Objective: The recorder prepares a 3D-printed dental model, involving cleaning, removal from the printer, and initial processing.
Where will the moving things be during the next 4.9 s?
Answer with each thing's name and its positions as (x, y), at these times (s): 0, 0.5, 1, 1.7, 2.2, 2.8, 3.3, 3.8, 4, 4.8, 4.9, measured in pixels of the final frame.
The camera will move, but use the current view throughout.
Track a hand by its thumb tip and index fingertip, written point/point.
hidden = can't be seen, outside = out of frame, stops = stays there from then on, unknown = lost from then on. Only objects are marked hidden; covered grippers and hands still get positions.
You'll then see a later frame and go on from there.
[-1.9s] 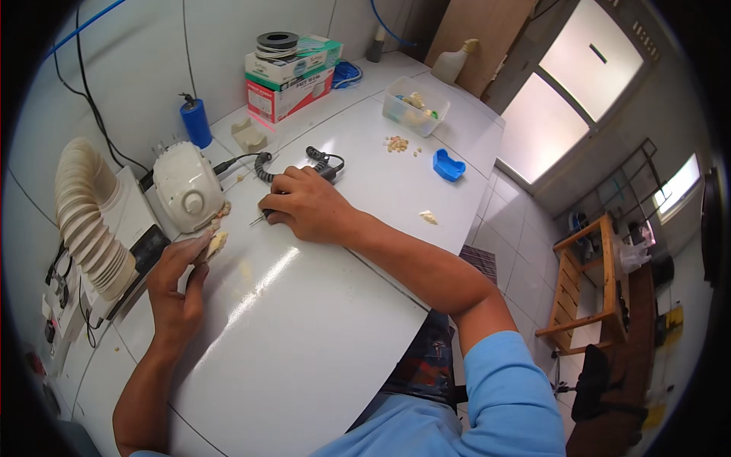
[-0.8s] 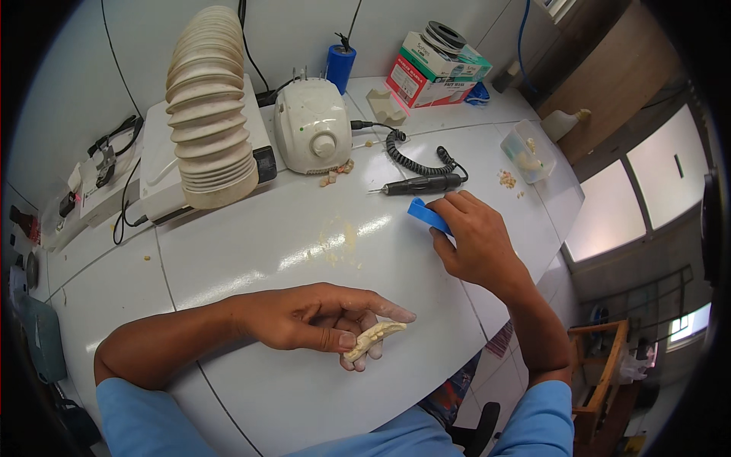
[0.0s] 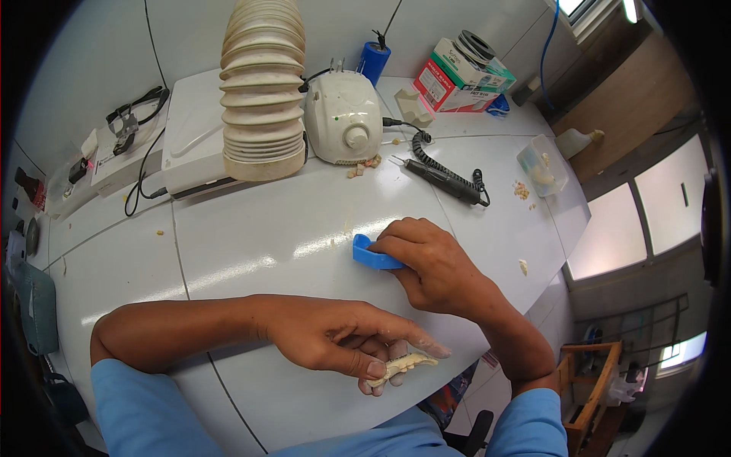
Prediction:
cream dental model: (402, 366) (401, 369) (400, 378) (396, 379) (385, 375) (363, 392) (357, 384) (348, 372) stops
blue dental base mold: (375, 255) (362, 183) (365, 205) (406, 276) (383, 233) (359, 288) (482, 262) (465, 227) (456, 228) (485, 284) (464, 264)
left hand: (380, 384)/(442, 350) (385, 380)/(441, 359) (383, 389)/(438, 368) (375, 392)/(433, 369) (362, 388)/(421, 367) (339, 399)/(393, 396) (335, 387)/(389, 382) (323, 375)/(373, 372) (324, 377)/(377, 374) stops
right hand: (396, 265)/(379, 251) (385, 199)/(369, 180) (381, 219)/(366, 199) (432, 276)/(408, 278) (407, 236)/(386, 231) (389, 292)/(379, 294) (498, 266)/(490, 275) (481, 234)/(462, 238) (474, 240)/(454, 240) (499, 291)/(489, 298) (476, 271)/(466, 277)

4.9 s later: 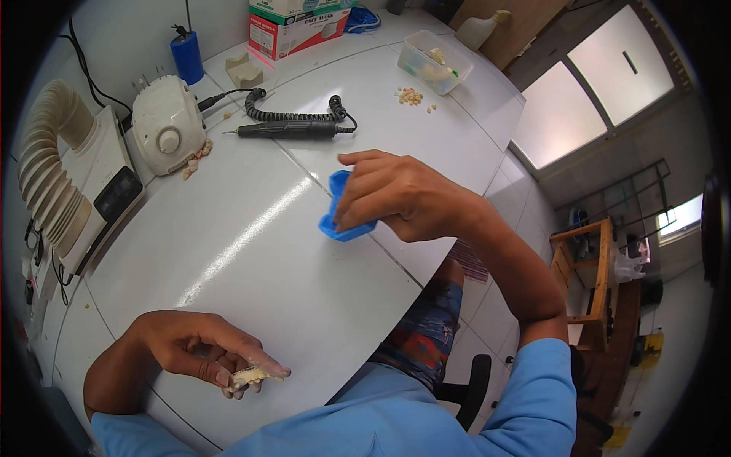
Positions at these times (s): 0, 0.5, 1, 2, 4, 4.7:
cream dental model: (250, 376) (244, 370) (241, 370) (248, 365) (300, 176) (300, 176)
blue dental base mold: (345, 210) (408, 211) (397, 280) (435, 159) (416, 133) (465, 144)
left hand: (231, 385)/(278, 371) (225, 380)/(272, 363) (218, 380)/(262, 366) (221, 376)/(262, 349) (246, 174)/(231, 156) (277, 184)/(254, 139)
right hand: (364, 213)/(346, 227) (429, 215)/(413, 231) (407, 294)/(398, 269) (445, 170)/(437, 163) (417, 139)/(426, 115) (505, 163)/(497, 141)

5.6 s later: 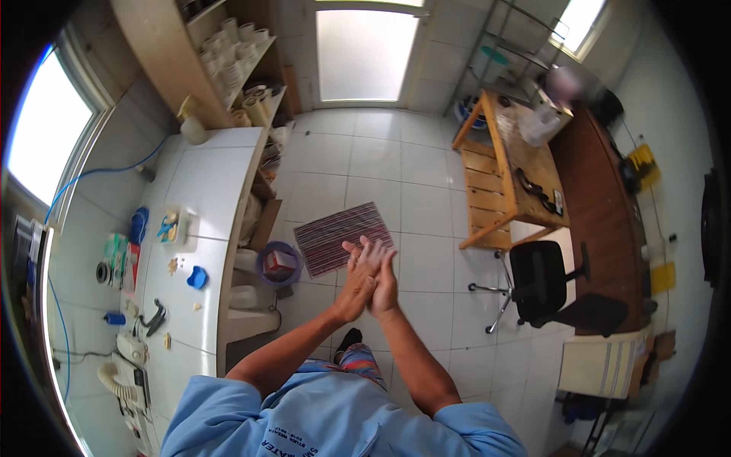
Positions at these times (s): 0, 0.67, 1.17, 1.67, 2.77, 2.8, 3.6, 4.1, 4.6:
smaller yellow curing station cover: (662, 278) (662, 278) (662, 278) (662, 278) (662, 278) (662, 278) (662, 278) (651, 295) (648, 298)
left hand: (373, 282)/(380, 246) (501, 261)/(499, 252) (551, 398)/(568, 387) (545, 429)/(560, 415) (637, 287)/(633, 290) (637, 281)/(635, 283) (650, 268)/(644, 271) (639, 274)/(631, 281) (639, 275)/(632, 282)
right hand: (413, 247)/(388, 232) (568, 304)/(558, 260) (548, 381)/(562, 380) (577, 417)/(566, 420) (641, 290)/(639, 283) (641, 283)/(638, 277) (657, 308)/(654, 304) (652, 308)/(650, 306) unknown

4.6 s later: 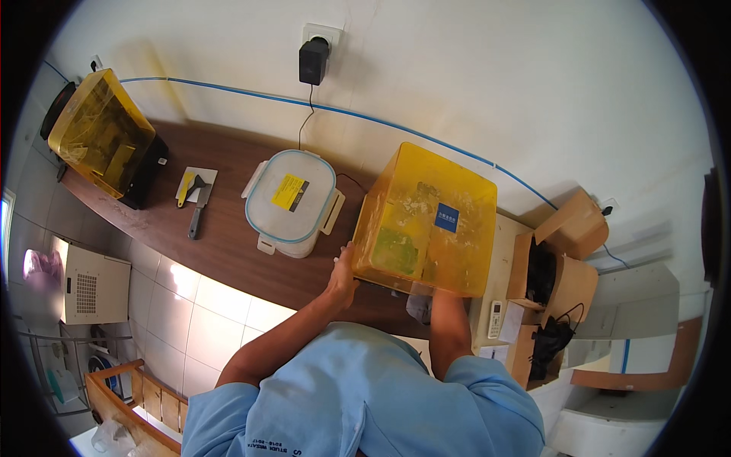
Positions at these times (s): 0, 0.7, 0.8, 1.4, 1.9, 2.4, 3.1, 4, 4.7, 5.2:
smaller yellow curing station cover: (426, 224) (536, 185) (554, 185) (153, 121) (192, 187) (226, 193) (219, 193) stops
gray zip pouch: (420, 306) (420, 306) (420, 306) (420, 306) (420, 306) (420, 306) (420, 306) (420, 306) (467, 283) (470, 287)
left hand: (345, 242)/(353, 246) (430, 221)/(411, 166) (446, 232)/(423, 153) (93, 234)/(124, 188) (184, 224)/(201, 206) (212, 223)/(229, 216) (192, 222)/(194, 210) (205, 293)/(216, 288) (265, 312)/(275, 310) (383, 281)/(430, 288)

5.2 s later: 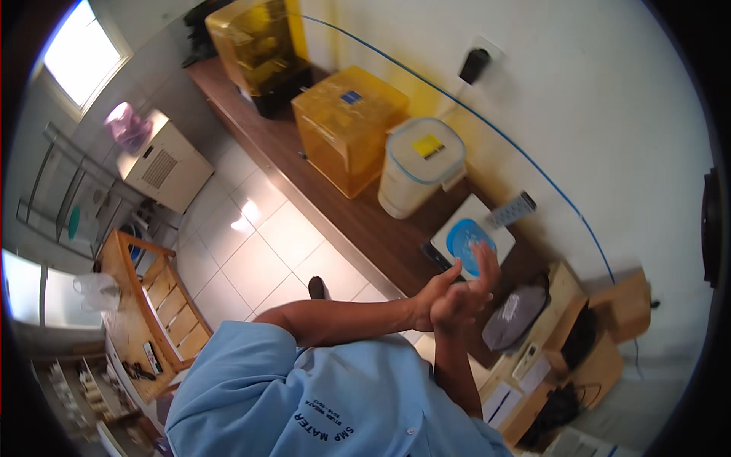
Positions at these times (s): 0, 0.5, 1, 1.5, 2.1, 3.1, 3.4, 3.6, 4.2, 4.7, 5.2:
left hand: (457, 257)/(490, 286) (363, 241)/(412, 246) (184, 204)/(210, 173) (174, 183)/(194, 164) (153, 194)/(163, 185) (235, 98)/(234, 107) (238, 92)/(240, 100) (238, 91)/(240, 100) (249, 98)/(237, 87) (257, 100)/(241, 86) (244, 94)/(239, 87)
right hand: (461, 283)/(481, 245) (395, 270)/(418, 249) (280, 225)/(288, 206) (167, 214)/(166, 187) (227, 172)/(235, 170) (292, 141)/(301, 159) (292, 134)/(302, 153) stops

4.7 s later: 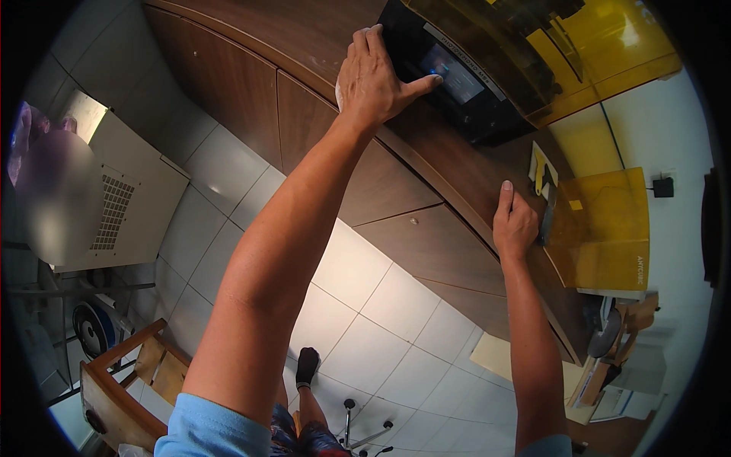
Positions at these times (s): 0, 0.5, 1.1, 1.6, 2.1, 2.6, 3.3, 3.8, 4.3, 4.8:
larger yellow Anycubic printer cover: (554, 51) (554, 51) (554, 51) (554, 51) (554, 51) (554, 51) (549, 14) (550, 22) (557, 12) outside
left hand: (436, 84)/(375, 30) (399, 54)/(370, 31) (386, 61)/(369, 35) (381, 71)/(369, 44) (367, 88)/(353, 61) (334, 51)/(335, 60) outside/(452, 10) outside/(456, 27) outside/(455, 25) outside
right hand: (504, 182)/(503, 206) (502, 182)/(502, 206) (500, 184)/(500, 209) (494, 189)/(493, 212) (479, 199)/(477, 221) (498, 181)/(485, 186) (534, 83)/(523, 78) (538, 98)/(526, 90) (547, 87)/(533, 77) (598, 134)/(584, 119)

